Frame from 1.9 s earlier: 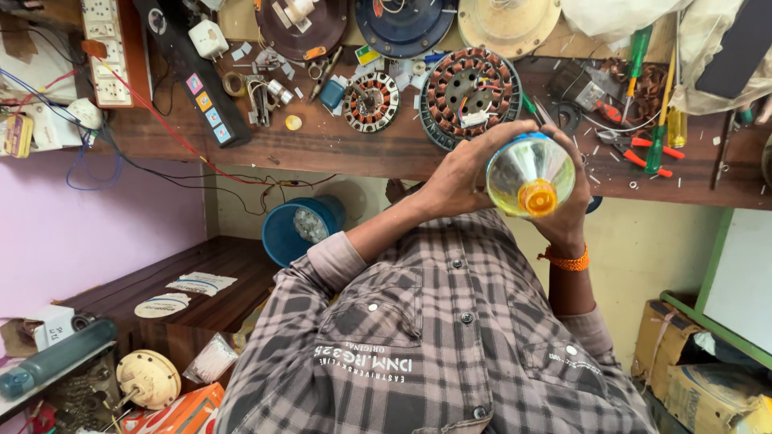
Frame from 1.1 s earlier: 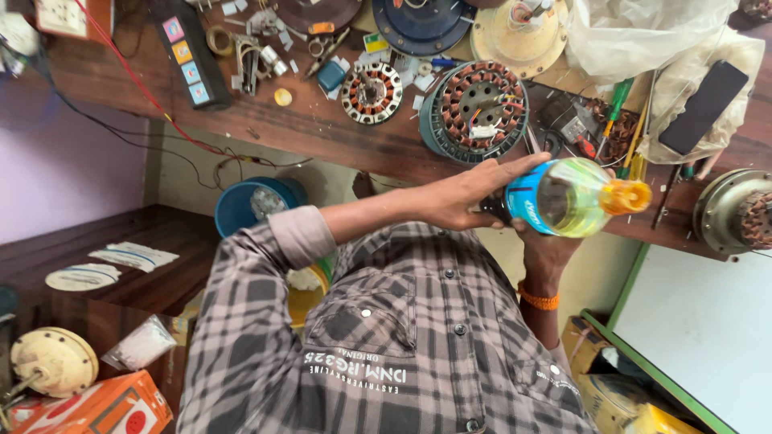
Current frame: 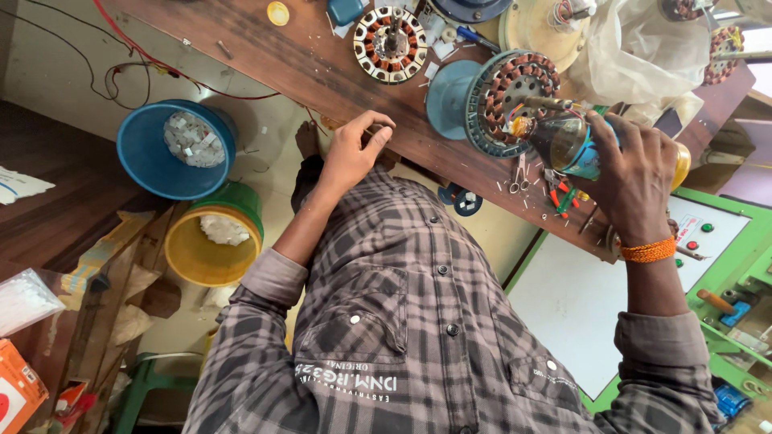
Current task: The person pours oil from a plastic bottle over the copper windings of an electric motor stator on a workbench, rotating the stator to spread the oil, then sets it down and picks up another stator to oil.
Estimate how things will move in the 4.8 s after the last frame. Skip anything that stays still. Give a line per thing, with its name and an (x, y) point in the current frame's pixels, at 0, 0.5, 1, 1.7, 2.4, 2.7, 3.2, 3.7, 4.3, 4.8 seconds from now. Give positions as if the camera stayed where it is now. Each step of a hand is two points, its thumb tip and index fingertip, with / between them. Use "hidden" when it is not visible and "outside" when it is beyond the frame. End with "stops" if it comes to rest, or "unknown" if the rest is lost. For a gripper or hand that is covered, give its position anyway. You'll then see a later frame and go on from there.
plastic oil bottle with blue label: (597, 147) (601, 155) (587, 155) (579, 153) (593, 156) (587, 164) (586, 161) (585, 159) (518, 196) (565, 214)
large copper-wound stator with shaft: (519, 99) (519, 99) (519, 99) (519, 99) (519, 99) (519, 99) (519, 99) (519, 99) (503, 106) (502, 121)
left hand: (388, 129)/(389, 123) (379, 129)/(380, 120) (381, 139)/(384, 125) (400, 148)/(405, 130) (439, 172)/(445, 156) (440, 173)/(446, 156) (439, 167)/(443, 151) (451, 157)/(456, 142) (546, 116)/(551, 95) (527, 121)/(567, 117)
right hand: (572, 178)/(594, 117) (573, 182)/(602, 125) (560, 183)/(585, 129) (551, 185)/(571, 124) (563, 178)/(576, 127) (553, 193)/(574, 132) (553, 187)/(577, 130) (551, 182)/(589, 126) (494, 201)/(557, 176) (541, 221)/(599, 209)

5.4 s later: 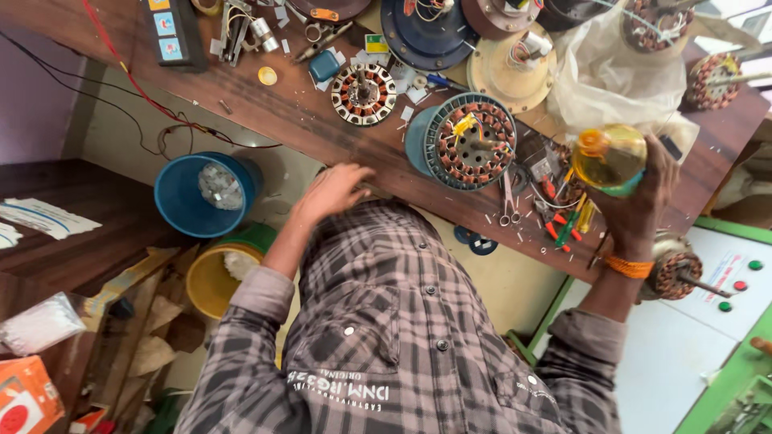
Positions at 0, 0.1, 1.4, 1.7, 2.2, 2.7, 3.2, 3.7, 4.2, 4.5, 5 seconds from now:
plastic oil bottle with blue label: (612, 160) (602, 135) (587, 81) (599, 105) (601, 153) (567, 202) (535, 209) (529, 190) (554, 199) (572, 191) (587, 158)
left hand: (371, 192)/(375, 170) (363, 203)/(363, 181) (333, 202)/(330, 180) (333, 197)/(332, 176) (333, 191)/(335, 170) (327, 184)/(330, 168) (321, 179)/(326, 170) (322, 175)/(326, 168) (323, 168)/(325, 164) (329, 166)/(330, 162) (332, 168)/(332, 161)
right hand: (581, 180)/(646, 140) (584, 161)/(623, 110) (579, 124)/(542, 71) (581, 144)/(557, 87) (570, 187)/(565, 127) (540, 234)/(544, 166) (511, 233)/(516, 169) (504, 217)/(499, 151) (528, 230)/(528, 158) (549, 225)/(549, 151) (559, 195)/(558, 124)

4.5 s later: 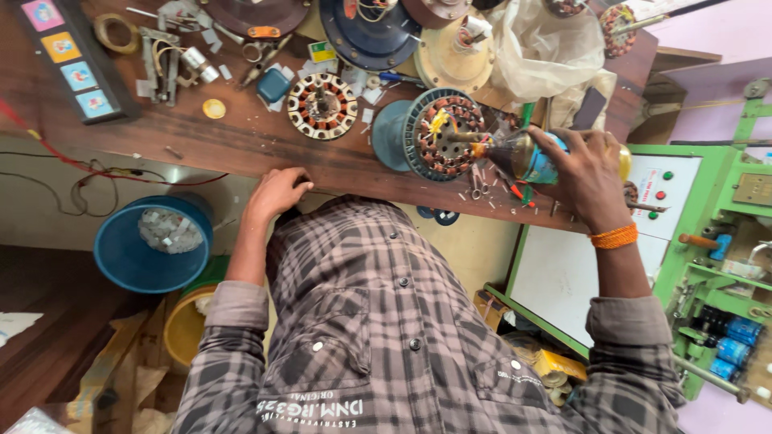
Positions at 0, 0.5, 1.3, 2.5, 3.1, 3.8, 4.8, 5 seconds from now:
plastic oil bottle with blue label: (554, 158) (559, 127) (550, 85) (525, 222) (565, 178) (556, 72) (553, 74) (559, 87)
left hand: (315, 183)/(313, 178) (318, 184)/(314, 177) (326, 188)/(317, 172) (480, 149)/(479, 132) (485, 163)/(480, 94) (369, 190)/(366, 185) (329, 218)/(331, 200) (333, 222)/(337, 201)
right hand: (538, 190)/(529, 128) (540, 162)/(531, 103) (536, 126)/(514, 66) (509, 230)/(550, 211) (537, 189)/(590, 166) (535, 113)/(526, 58) (533, 116)/(512, 56) (549, 126)/(537, 61)

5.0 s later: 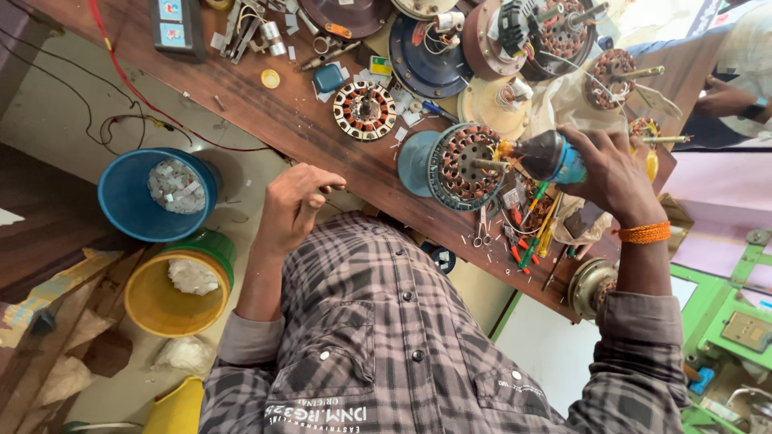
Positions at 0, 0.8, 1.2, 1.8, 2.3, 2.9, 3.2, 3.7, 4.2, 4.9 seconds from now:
plastic oil bottle with blue label: (577, 158) (522, 258) (559, 222) (559, 148) (559, 170) (541, 212) (529, 222) (512, 235) (508, 227) (533, 226)
left hand: (326, 193)/(338, 182) (482, 178)/(494, 166) (470, 171)/(484, 132) (368, 176)/(377, 175) (329, 157)/(347, 158) (333, 156)/(353, 157) (316, 149)/(341, 153) (307, 144)/(337, 150) (294, 135)/(325, 142) (285, 120)/(318, 128)
right hand: (558, 192)/(562, 128) (503, 264)/(538, 251) (531, 231)/(592, 212) (533, 174)/(548, 118) (540, 197)/(555, 138) (527, 238)/(546, 180) (514, 247)/(535, 193) (487, 253)/(515, 203) (481, 245)/(504, 193) (508, 250)/(526, 191)

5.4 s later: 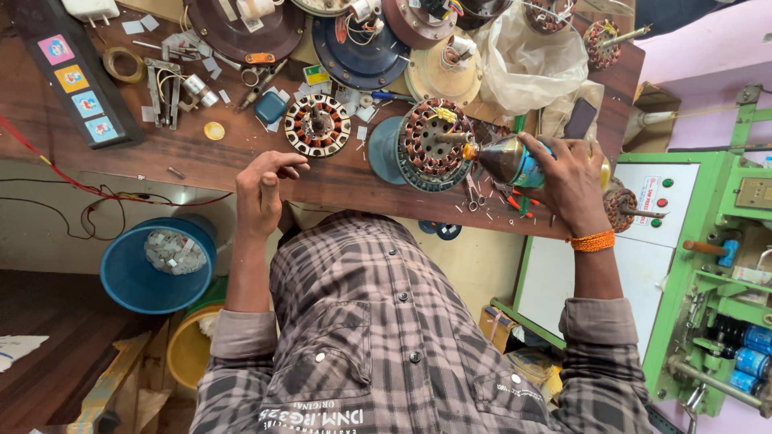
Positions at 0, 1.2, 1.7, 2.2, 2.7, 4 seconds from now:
plastic oil bottle with blue label: (539, 163) (534, 92) (513, 139) (479, 224) (483, 236) (532, 209)
large copper-wound stator with shaft: (437, 137) (437, 137) (437, 137) (439, 139) (429, 139) (460, 146)
left hand: (270, 171)/(302, 159) (274, 187)/(302, 161) (290, 185)/(313, 164) (445, 146)/(460, 112) (437, 137)/(455, 129) (462, 163)/(457, 111)
right hand: (522, 192)/(521, 134) (519, 133)/(509, 67) (511, 167)/(516, 109) (471, 246)/(489, 200) (471, 252)/(497, 214) (517, 221)/(550, 194)

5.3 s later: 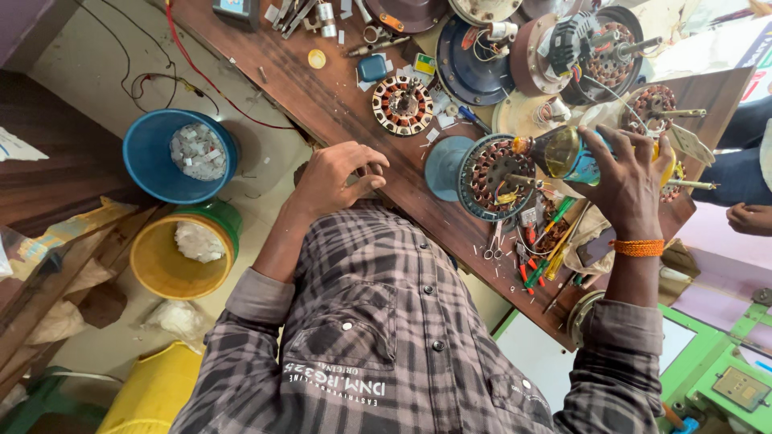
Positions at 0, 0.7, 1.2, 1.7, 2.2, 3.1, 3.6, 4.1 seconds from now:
plastic oil bottle with blue label: (594, 157) (599, 185) (596, 214) (583, 232) (582, 236) (594, 209) (601, 184) (599, 162)
left hand: (386, 180)/(382, 162) (380, 184)/(387, 164) (387, 196)/(397, 173) (389, 200)/(399, 176) (387, 202)/(400, 176) (393, 210)/(401, 181) (390, 212)/(399, 182) (386, 214)/(392, 182)
right hand: (569, 184)/(583, 135) (573, 211)/(592, 156) (563, 235)/(588, 184) (554, 252)/(575, 203) (554, 254)/(577, 206) (570, 234)/(589, 181) (579, 210)/(593, 157) (576, 192)/(588, 132)

